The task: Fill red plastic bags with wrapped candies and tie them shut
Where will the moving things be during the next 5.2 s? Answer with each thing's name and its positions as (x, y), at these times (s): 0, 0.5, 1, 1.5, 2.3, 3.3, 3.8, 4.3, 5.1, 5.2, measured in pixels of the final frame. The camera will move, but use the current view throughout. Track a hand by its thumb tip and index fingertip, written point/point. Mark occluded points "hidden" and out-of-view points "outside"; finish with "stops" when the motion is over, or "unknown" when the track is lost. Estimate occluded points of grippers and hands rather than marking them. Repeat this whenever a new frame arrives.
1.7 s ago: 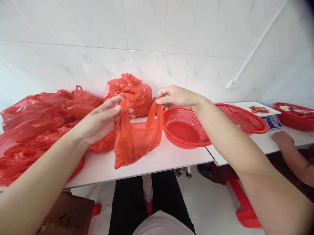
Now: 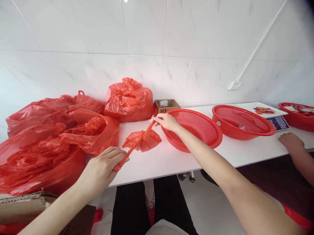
small red plastic bag: (142, 140) (146, 157) (142, 154) (138, 146) (136, 154) hidden hidden hidden hidden hidden
small red plastic bag: hidden hidden hidden hidden hidden hidden hidden hidden (76, 103) (56, 83)
left hand: (122, 160)/(126, 162) (146, 136)/(147, 136) (140, 130)/(142, 140) (140, 140)/(140, 139) (137, 138)/(138, 137) unknown
right hand: (154, 118)/(157, 123) (136, 123)/(139, 127) (137, 126)/(137, 128) (145, 144)/(145, 140) (141, 138)/(140, 138) (152, 158)/(152, 163) (156, 164)/(156, 166) stops

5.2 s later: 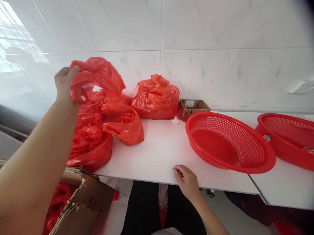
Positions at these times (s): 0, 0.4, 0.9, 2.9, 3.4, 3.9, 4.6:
small red plastic bag: (98, 78) (168, 148) (165, 154) hidden (150, 188) (168, 170) (171, 182)
red plastic colander basket: (288, 138) (288, 138) (288, 138) (246, 207) (218, 142) (222, 139) (222, 139)
handful of red wrapped candies: hidden hidden hidden (289, 233) (226, 160) (232, 160) (212, 154)
handful of red wrapped candies: hidden hidden hidden (244, 173) (229, 146) (227, 142) (227, 142)
left hand: (86, 69)/(85, 75) (163, 129)/(160, 139) (147, 146)/(143, 143) unknown
right hand: (175, 170)/(174, 172) (169, 159)/(175, 148) (186, 152)/(189, 148) outside (240, 175)/(237, 168) (158, 194)/(153, 186) (214, 162)/(205, 149)

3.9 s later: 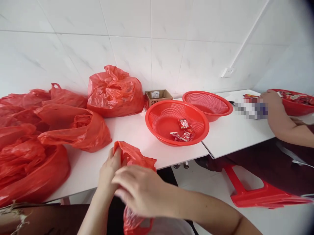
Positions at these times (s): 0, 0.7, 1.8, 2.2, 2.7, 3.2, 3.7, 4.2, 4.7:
small red plastic bag: (135, 163) (144, 173) (147, 165) (137, 165) (140, 164) (130, 160) (118, 152) (130, 152) (115, 146)
handful of red wrapped candies: (181, 136) (175, 136) (147, 157) (142, 157) (142, 158) (137, 157) (128, 158) hidden hidden
handful of red wrapped candies: (184, 124) (184, 124) (184, 124) (183, 125) (170, 115) (125, 151) (116, 151) hidden hidden
left hand: (124, 157)/(124, 151) (115, 173)/(116, 172) (122, 166)/(124, 158) (114, 166)/(115, 156) (118, 165)/(117, 155) (104, 163)/(110, 153) (76, 147)/(80, 145) (98, 148)/(96, 148) (54, 118)/(77, 120)
right hand: (119, 191)/(114, 185) (178, 142)/(170, 133) (156, 136)/(150, 132) (183, 132)/(179, 122) (171, 122)/(165, 111) (145, 154)/(130, 148) (145, 131)/(146, 132) (162, 128)/(151, 132) (148, 92)/(144, 92)

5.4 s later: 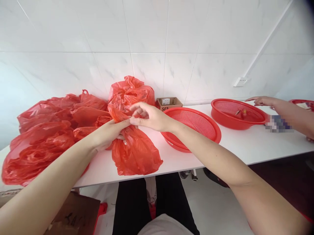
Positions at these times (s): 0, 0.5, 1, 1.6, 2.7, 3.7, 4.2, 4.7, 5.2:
small red plastic bag: (135, 150) (129, 148) (136, 151) (133, 152) (142, 162) (144, 159) (136, 164) (138, 172) (132, 158)
left hand: (136, 118)/(137, 124) (132, 120)/(130, 132) (125, 137)/(133, 136) (123, 136)/(130, 122) (132, 157)/(135, 152) (140, 161)/(142, 154) (114, 157)/(126, 152) (134, 149)/(131, 161) (129, 144)/(133, 144)
right hand: (132, 123)/(130, 114) (134, 123)/(137, 122) (134, 125)/(128, 120) (148, 118)/(143, 119) (152, 140)/(148, 139) (148, 149)/(144, 148) (139, 134)/(140, 140) (122, 143)/(117, 135) (140, 132)/(142, 134)

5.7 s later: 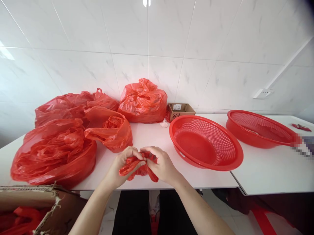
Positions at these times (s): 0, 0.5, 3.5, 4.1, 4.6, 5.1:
small red plastic bag: hidden hidden hidden hidden (115, 126) (90, 110)
left hand: (142, 163)/(140, 161) (138, 158)/(134, 157) unknown
right hand: (147, 159)/(141, 152) (142, 171)/(140, 159) (164, 178)/(167, 179) (164, 176)/(167, 177) (166, 176)/(165, 179) (166, 177)/(165, 181)

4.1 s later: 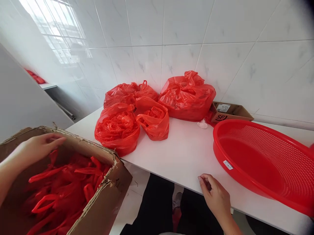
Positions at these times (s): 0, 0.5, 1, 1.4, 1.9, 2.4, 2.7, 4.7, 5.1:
small red plastic bag: hidden (157, 116) (143, 97) (176, 119) (192, 164) (201, 178) (181, 163) hidden (207, 195)
left hand: (72, 144)/(67, 145) (159, 119)/(157, 115) (138, 81)/(138, 87) (163, 103)/(160, 108) (155, 148)/(151, 149) (188, 175)/(187, 171) (167, 160)/(166, 157) unknown
right hand: (200, 179)/(201, 180) (202, 180)/(200, 181) (202, 180)/(199, 183) (210, 170)/(207, 157) (230, 175)/(224, 170) (226, 179)/(222, 176) (229, 189)/(223, 180) outside outside

